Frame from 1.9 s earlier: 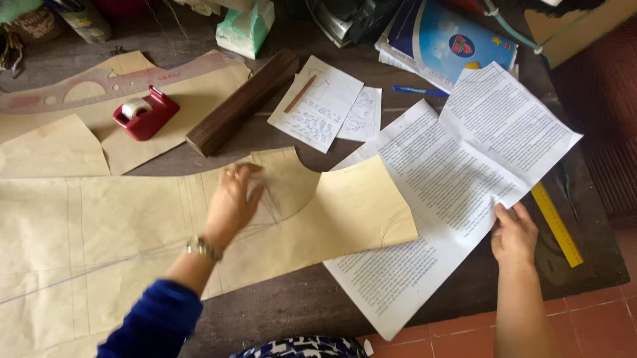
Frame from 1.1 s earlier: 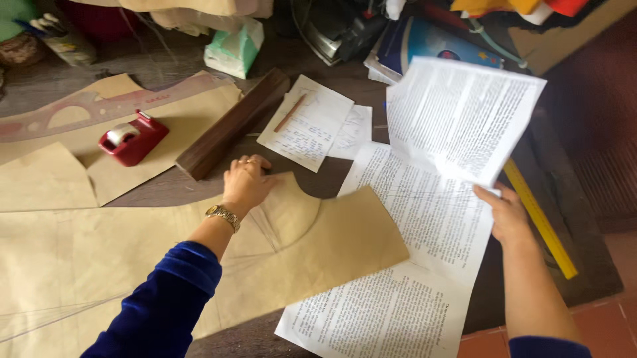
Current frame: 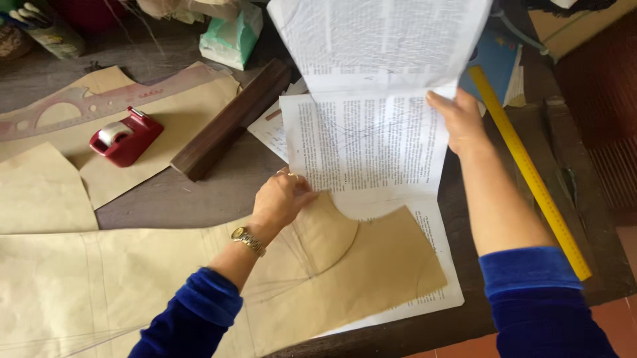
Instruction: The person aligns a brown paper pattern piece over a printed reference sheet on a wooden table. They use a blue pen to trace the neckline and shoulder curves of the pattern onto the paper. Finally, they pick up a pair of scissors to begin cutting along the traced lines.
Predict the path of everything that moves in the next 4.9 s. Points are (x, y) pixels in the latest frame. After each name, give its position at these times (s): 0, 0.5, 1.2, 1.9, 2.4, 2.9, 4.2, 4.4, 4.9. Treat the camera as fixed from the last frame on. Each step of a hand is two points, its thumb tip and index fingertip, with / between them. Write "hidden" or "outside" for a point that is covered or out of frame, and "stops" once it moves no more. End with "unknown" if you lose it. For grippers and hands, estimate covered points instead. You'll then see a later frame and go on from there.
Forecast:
white printed paper sheet: (368, 134) (356, 141) stops
long brown paper pattern piece: (184, 276) (200, 274) (210, 277) (198, 285) (200, 287) (198, 272) (235, 275) (235, 280) (230, 284)
left hand: (317, 197)/(308, 194) (283, 230)/(277, 195) (215, 301)/(195, 258) outside unknown
right hand: (420, 95)/(428, 83) (477, 216)/(474, 215) (442, 264)/(442, 267) (447, 262)/(448, 265) (449, 265)/(450, 274) (452, 269)/(453, 276) (454, 266)/(459, 267) stops

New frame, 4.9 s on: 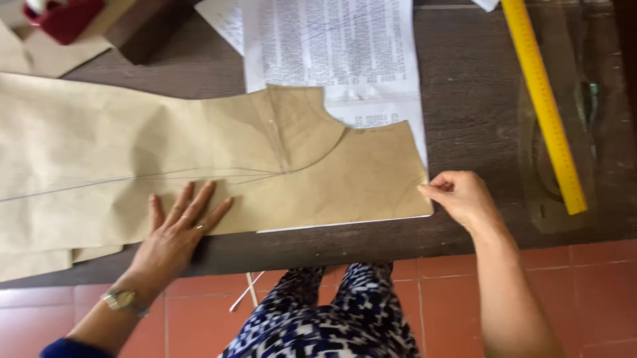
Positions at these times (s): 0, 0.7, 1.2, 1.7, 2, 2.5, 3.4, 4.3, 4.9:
long brown paper pattern piece: (149, 169) (177, 169) (178, 168) (172, 166) (172, 170) (174, 167) (170, 172) (169, 172) (155, 176)
left hand: (189, 231)/(232, 203) (195, 237)/(232, 202) (191, 239)/(231, 203) (194, 239)/(231, 201) (195, 235)/(232, 202) (196, 235)/(231, 201) (198, 234)/(232, 202) (192, 236)/(232, 201) (202, 235)/(231, 202)
right hand: (422, 191)/(429, 190) (424, 203)/(431, 213) (425, 204)/(430, 214) (426, 203)/(434, 215) (426, 203)/(434, 216) (426, 204)/(433, 216) (426, 204)/(434, 215) (426, 204)/(437, 218) (428, 205)/(435, 212)

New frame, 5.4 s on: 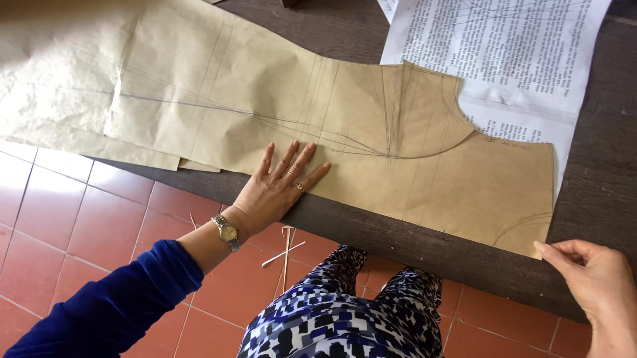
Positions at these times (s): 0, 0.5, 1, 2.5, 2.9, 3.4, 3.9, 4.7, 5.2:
long brown paper pattern piece: (254, 111) (255, 113) (263, 115) (263, 111) (264, 112) (264, 111) (264, 114) (285, 116) (287, 115)
left hand: (296, 184)/(328, 165) (296, 183)/(328, 165) (302, 188)/(327, 164) (310, 193)/(337, 186) (311, 194)/(337, 186) (313, 194)/(337, 187) (341, 193)/(336, 189) (366, 200)/(411, 198) (371, 189)/(418, 196)

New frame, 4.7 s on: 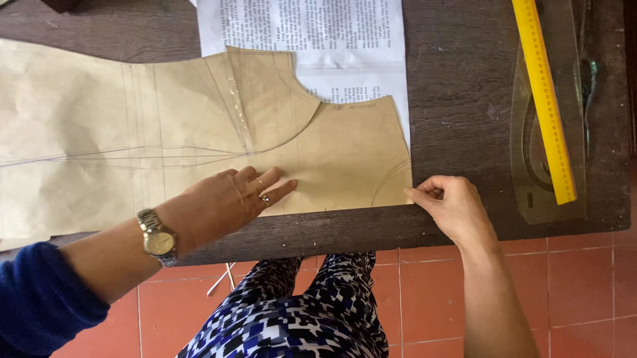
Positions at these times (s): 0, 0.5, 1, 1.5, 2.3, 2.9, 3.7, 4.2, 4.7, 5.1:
long brown paper pattern piece: (95, 149) (91, 148) (112, 146) (124, 137) (137, 133) (136, 136) (103, 136) (66, 147) (58, 156) (58, 156)
left hand: (239, 208)/(285, 188) (238, 195)/(292, 184) (276, 180)/(352, 185) (284, 179)/(353, 192) (280, 178)/(355, 192) (289, 182)/(362, 194) (307, 190)/(318, 191) (280, 195)/(293, 189) (264, 221)/(265, 207) (257, 210)/(257, 188)
right hand: (410, 196)/(415, 197) (410, 196)/(415, 198) (411, 197)/(416, 198) (418, 180)/(421, 169) (365, 182)/(391, 151) (389, 252)/(388, 206) (332, 147)/(340, 114) (323, 151)/(342, 113) (315, 156)/(340, 109) (318, 160)/(341, 116)

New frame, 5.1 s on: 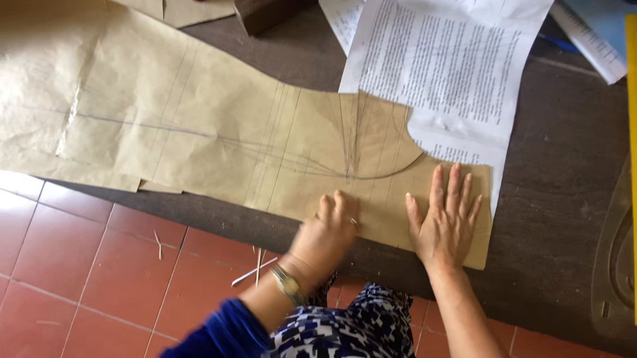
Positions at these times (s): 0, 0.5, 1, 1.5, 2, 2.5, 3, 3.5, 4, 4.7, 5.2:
dark wooden block: (269, 12) (269, 12) (269, 12) (269, 12) (269, 12) (269, 12) (269, 12) (269, 12) outside (320, 53) (314, 192)
left hand: (343, 224)/(347, 205) (317, 204)/(323, 210) (312, 200)/(329, 205) (316, 213)/(336, 201) (373, 247)/(399, 217) (391, 244)/(412, 204) (285, 190)/(285, 145) (370, 221)/(387, 191) (280, 25)/outside (297, 89)/(296, 50) (296, 206)/(312, 177)

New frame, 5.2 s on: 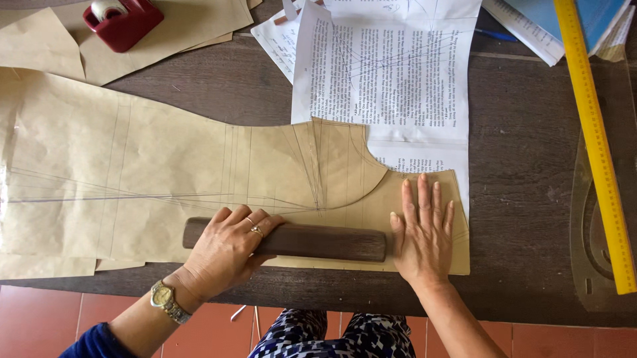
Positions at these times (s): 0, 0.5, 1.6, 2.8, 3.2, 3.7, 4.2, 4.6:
white printed paper sheet: (386, 70) (386, 70) (386, 70) (371, 46) (376, 62) stops
blue ballpoint pen: (496, 36) (496, 36) (496, 36) (496, 36) (533, 43) (600, 57) (520, 200) (508, 193)
left hand: (271, 253)/(282, 220) (339, 253)/(350, 228) (407, 241)/(431, 212) (395, 242)/(435, 217) (415, 239)/(441, 219) (409, 244)/(434, 207) (413, 240)/(437, 208) (418, 252)/(444, 204)
right hand: (395, 216)/(408, 181) (395, 214)/(411, 181) (438, 221)/(445, 194) outside (480, 40)/(485, 36) (556, 78)/(558, 73) (488, 194)/(490, 189) (489, 187)/(483, 179)

